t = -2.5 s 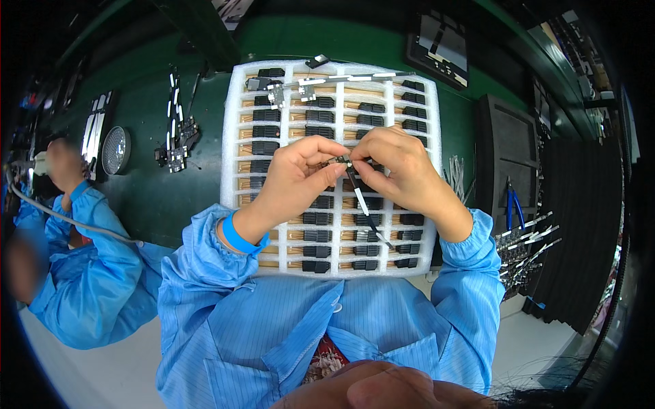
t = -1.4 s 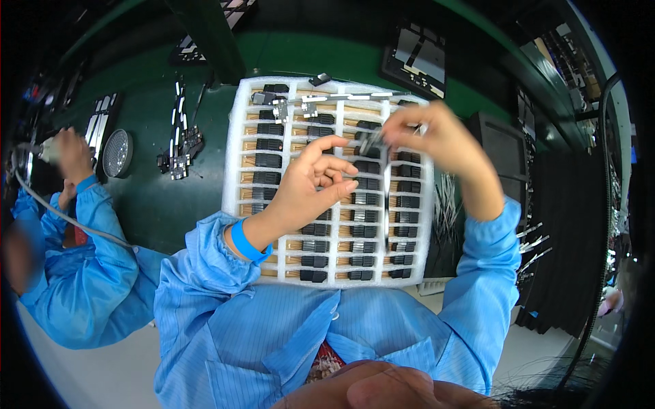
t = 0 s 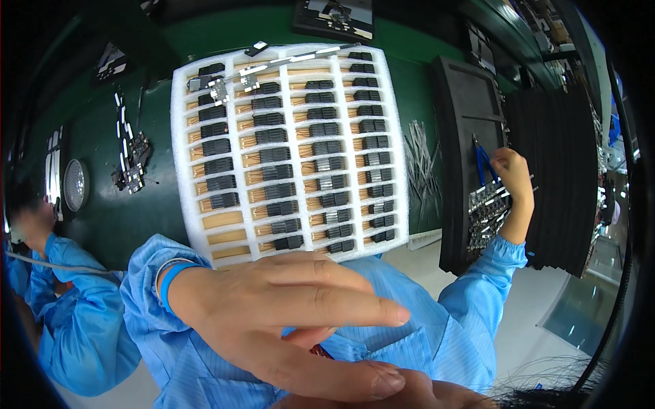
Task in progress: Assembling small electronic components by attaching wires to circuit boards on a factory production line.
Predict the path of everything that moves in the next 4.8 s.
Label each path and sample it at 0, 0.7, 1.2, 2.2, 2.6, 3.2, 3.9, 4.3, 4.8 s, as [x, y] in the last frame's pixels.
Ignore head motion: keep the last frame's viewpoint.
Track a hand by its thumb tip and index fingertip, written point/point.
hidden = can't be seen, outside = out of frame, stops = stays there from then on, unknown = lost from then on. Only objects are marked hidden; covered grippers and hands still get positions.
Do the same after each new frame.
blue-handled cutters: [482, 162] [500, 188] [488, 220] [490, 203] [484, 204] [526, 198] [438, 132] [449, 142] [366, 179]
bunch of circuit boards with ribbon cables: hidden hidden hidden [495, 196] [493, 194] [505, 197] [364, 142] [355, 130] [338, 207]
left hand: [330, 317]/[382, 381] [356, 375]/[395, 388] [200, 175]/[196, 128] [230, 164]/[233, 132] [154, 98]/[157, 72] [253, 96]/[251, 66] [344, 141]/[349, 143] [316, 120]/[329, 128] [333, 220]/[323, 211]
right hand: [493, 161]/[496, 153] [493, 193]/[499, 177] [480, 229]/[484, 205] [484, 205]/[484, 186] [483, 209]/[482, 188] [524, 191]/[524, 179] [392, 152]/[375, 101] [395, 155]/[379, 122] [371, 186]/[343, 173]

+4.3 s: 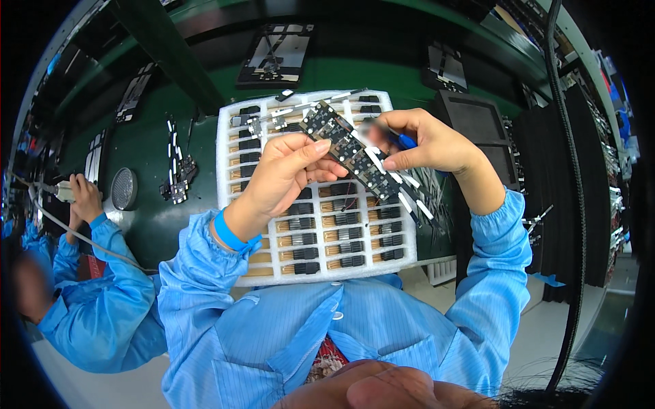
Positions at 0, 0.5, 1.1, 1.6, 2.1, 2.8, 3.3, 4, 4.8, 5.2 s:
blue-handled cutters: [402, 140] [353, 179] [379, 204] [348, 202] [343, 203] [320, 215] [332, 188] [333, 185] [323, 190] [338, 200]
bunch of circuit boards with ribbon cables: [351, 151] [344, 217] [279, 149] [281, 150] [280, 151] [273, 152] [277, 150] [286, 154] [285, 157] [284, 160]
left hand: [321, 144]/[332, 151] [340, 228]/[335, 224] [283, 155]/[290, 149] [288, 157]/[295, 150] [286, 159]/[292, 149] [263, 145]/[281, 157] [270, 150]/[284, 153] [283, 158]/[299, 158] [278, 160]/[295, 165] [282, 162]/[297, 177]
right hand: [384, 169]/[371, 144] [369, 198]/[347, 188] [385, 220]/[354, 197] [356, 216]/[325, 182] [345, 213]/[327, 190] [324, 229]/[302, 219] [333, 201]/[316, 180] [333, 198]/[319, 172] [326, 201]/[312, 192] [342, 202]/[317, 202]

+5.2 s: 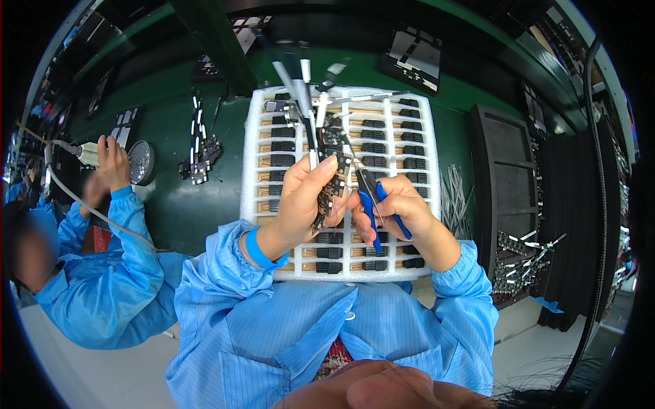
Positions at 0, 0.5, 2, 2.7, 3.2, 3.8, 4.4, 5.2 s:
blue-handled cutters: [376, 204] [401, 192] [383, 194] [379, 194] [376, 197] [379, 194] [382, 197] [384, 199]
bunch of circuit boards with ribbon cables: [327, 156] [303, 153] [324, 162] [324, 163] [325, 165] [323, 167] [327, 167] [328, 172]
left hand: [326, 158]/[339, 175] [302, 141]/[314, 137] [329, 149]/[338, 153] [326, 150]/[337, 153] [327, 153]/[336, 155] [320, 150]/[337, 157] [324, 152]/[344, 163] [327, 162]/[335, 158]
right hand: [379, 207]/[354, 203] [404, 202]/[383, 186] [381, 202]/[367, 179] [377, 203]/[367, 179] [377, 203]/[364, 184] [381, 209]/[364, 188] [382, 208]/[370, 178] [388, 206]/[375, 177]

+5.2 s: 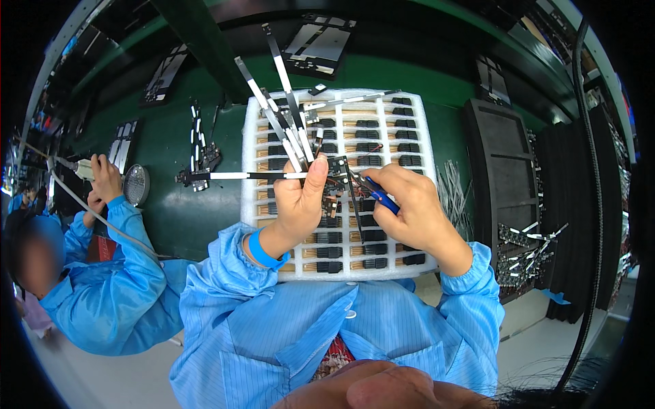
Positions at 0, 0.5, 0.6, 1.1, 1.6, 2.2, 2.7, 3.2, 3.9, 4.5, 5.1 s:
blue-handled cutters: [381, 196] [382, 198] [380, 198] [376, 200] [379, 211] [473, 180] [450, 197] stops
bunch of circuit boards with ribbon cables: [322, 172] [321, 173] [321, 173] [319, 174] [316, 167] [304, 164] [321, 222] [326, 219] [356, 211] [361, 214] [361, 213]
small circuit board with ribbon cable: hidden hidden hidden hidden hidden hidden [282, 117] [282, 117] [282, 117] [284, 117] outside
thin black circuit board edge strip: [354, 200] [354, 199] [354, 199] [355, 199] [381, 210] hidden hidden hidden hidden hidden hidden
left hand: [321, 162]/[329, 158] [321, 165]/[327, 155] [321, 165]/[328, 159] [318, 166]/[329, 162] [307, 152]/[325, 152] [308, 142]/[321, 153] [337, 228]/[314, 227] [336, 227]/[321, 224] [329, 205]/[333, 191] [340, 206]/[347, 187] [352, 214]/[370, 194]
right hand: [383, 203]/[369, 174] [385, 207]/[371, 178] [381, 207]/[370, 179] [376, 206]/[362, 181] [379, 220]/[353, 214] [475, 185]/[479, 177] [472, 129]/[460, 98] [348, 238]/[343, 238] [388, 239]/[396, 227] [299, 117]/[288, 117] outside

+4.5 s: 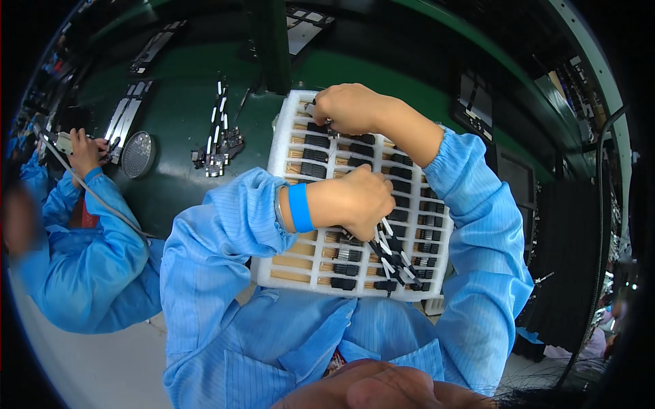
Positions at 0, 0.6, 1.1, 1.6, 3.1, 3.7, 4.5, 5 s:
bunch of circuit boards with ribbon cables: [381, 235] [385, 235] [378, 227] [372, 218] [370, 204] [362, 207] [370, 201] [370, 201]
small circuit board with ribbon cable: [325, 121] outside hidden hidden hidden hidden hidden hidden
left hand: [362, 224]/[371, 206] [374, 235]/[397, 219] [383, 243]/[406, 226] [373, 246]/[385, 234] [351, 148]/[357, 136] [340, 189]/[341, 179] [347, 193]/[342, 186] [339, 179]/[340, 174]
right hand: [338, 124]/[325, 121] outside [271, 38]/[269, 27] [368, 121]/[349, 103] [419, 122]/[415, 114] [359, 222]/[364, 212] [359, 220]/[356, 213] [388, 214]/[390, 211]

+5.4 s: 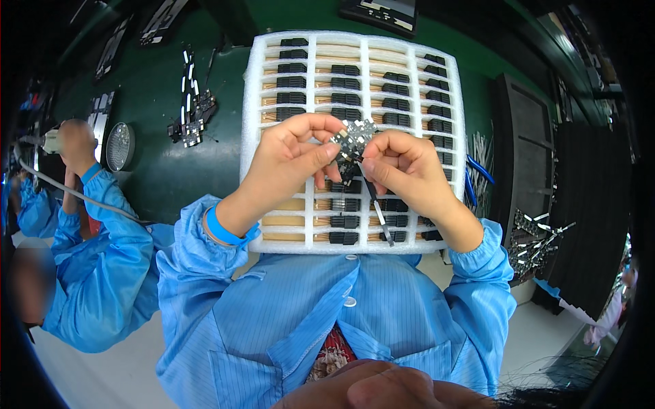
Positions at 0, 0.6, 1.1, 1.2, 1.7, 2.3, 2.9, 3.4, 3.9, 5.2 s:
small circuit board with ribbon cable: [344, 145] [347, 155] [349, 158] [350, 157] [348, 159] [348, 167] [296, 123] [322, 122] [350, 129] [339, 118]
left hand: [333, 147]/[340, 123] [341, 162]/[353, 139] [352, 166]/[361, 153] [353, 166]/[361, 154] [352, 167]/[360, 157] [351, 170]/[359, 163] [303, 129]/[311, 126] [317, 132]/[327, 149] [356, 139]/[366, 135] [339, 124]/[342, 107]
right hand: [365, 166]/[365, 162] [368, 166]/[371, 166] [367, 168]/[372, 170] [368, 168]/[373, 170] [369, 171]/[375, 172] [370, 176]/[375, 176] [416, 113]/[413, 113] [396, 75]/[394, 73] [396, 76]/[396, 70] [364, 124]/[366, 117]

